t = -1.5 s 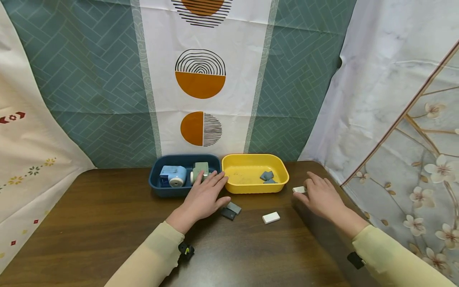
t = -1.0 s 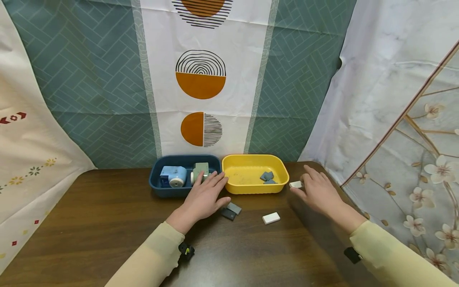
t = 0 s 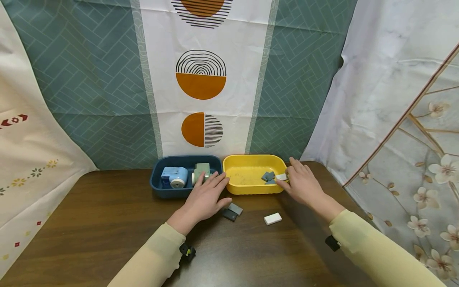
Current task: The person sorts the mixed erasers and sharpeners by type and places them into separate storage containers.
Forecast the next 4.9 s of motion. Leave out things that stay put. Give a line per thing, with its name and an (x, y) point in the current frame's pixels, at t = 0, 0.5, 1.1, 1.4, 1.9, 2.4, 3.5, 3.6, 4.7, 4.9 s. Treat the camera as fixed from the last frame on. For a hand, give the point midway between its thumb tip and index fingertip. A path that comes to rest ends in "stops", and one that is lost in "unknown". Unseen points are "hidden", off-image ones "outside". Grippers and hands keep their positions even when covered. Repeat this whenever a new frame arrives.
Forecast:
right hand: (281, 178) (275, 177) (274, 177) (274, 176) (274, 178) (274, 177) (274, 172) (275, 172) (274, 187) (273, 193)

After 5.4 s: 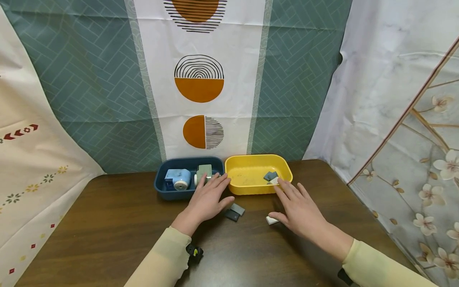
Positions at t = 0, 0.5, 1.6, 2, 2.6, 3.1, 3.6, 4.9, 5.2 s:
white eraser: (273, 220) (273, 220) (273, 220) (273, 218) (274, 218) (273, 218) (273, 218) (275, 195) (276, 188)
right hand: (271, 202) (271, 209) (275, 221) (272, 220) (274, 220) (272, 220) (271, 220) (275, 198) (276, 191)

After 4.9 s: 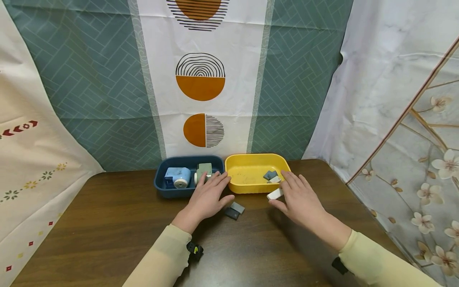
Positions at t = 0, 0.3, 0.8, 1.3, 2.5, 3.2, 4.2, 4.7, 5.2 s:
white eraser: (275, 194) (277, 187) (272, 177) (266, 173) (255, 171) (254, 171) (255, 177) stops
right hand: (275, 196) (277, 190) (273, 180) (266, 176) (255, 171) (253, 171) (251, 171) (251, 178) (250, 189)

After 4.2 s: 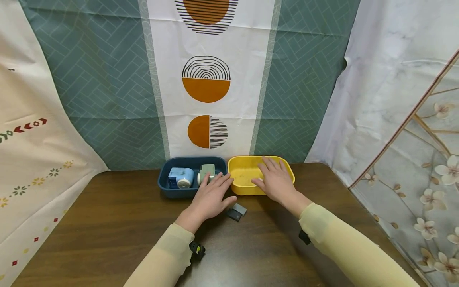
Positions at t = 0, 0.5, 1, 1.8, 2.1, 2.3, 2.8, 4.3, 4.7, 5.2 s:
right hand: (254, 173) (254, 180) (253, 190) (249, 206) (248, 209) (247, 209) (244, 210) (240, 212) (243, 213) (249, 213)

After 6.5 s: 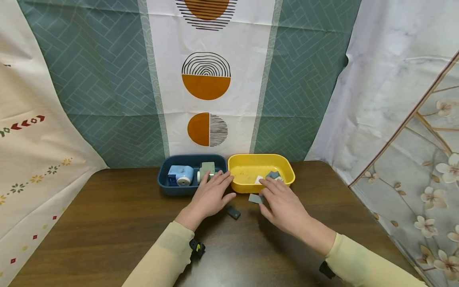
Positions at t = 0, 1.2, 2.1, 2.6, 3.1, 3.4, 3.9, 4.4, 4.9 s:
gray eraser: (255, 199) (252, 176) (249, 172) (247, 171) (246, 171) (246, 171) (247, 171) (246, 172) (248, 180)
right hand: (259, 202) (255, 179) (251, 173) (249, 172) stops

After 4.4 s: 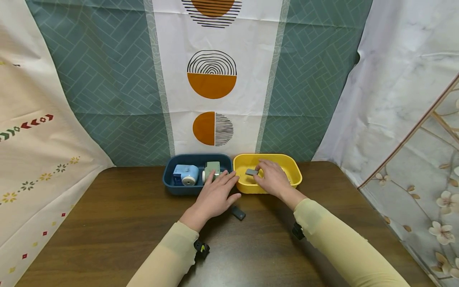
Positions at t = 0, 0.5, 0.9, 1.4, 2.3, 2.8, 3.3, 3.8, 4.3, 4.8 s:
gray eraser: (252, 172) (254, 181) stops
right hand: (253, 174) (252, 171) (254, 173) (255, 182) (248, 208) (241, 214) stops

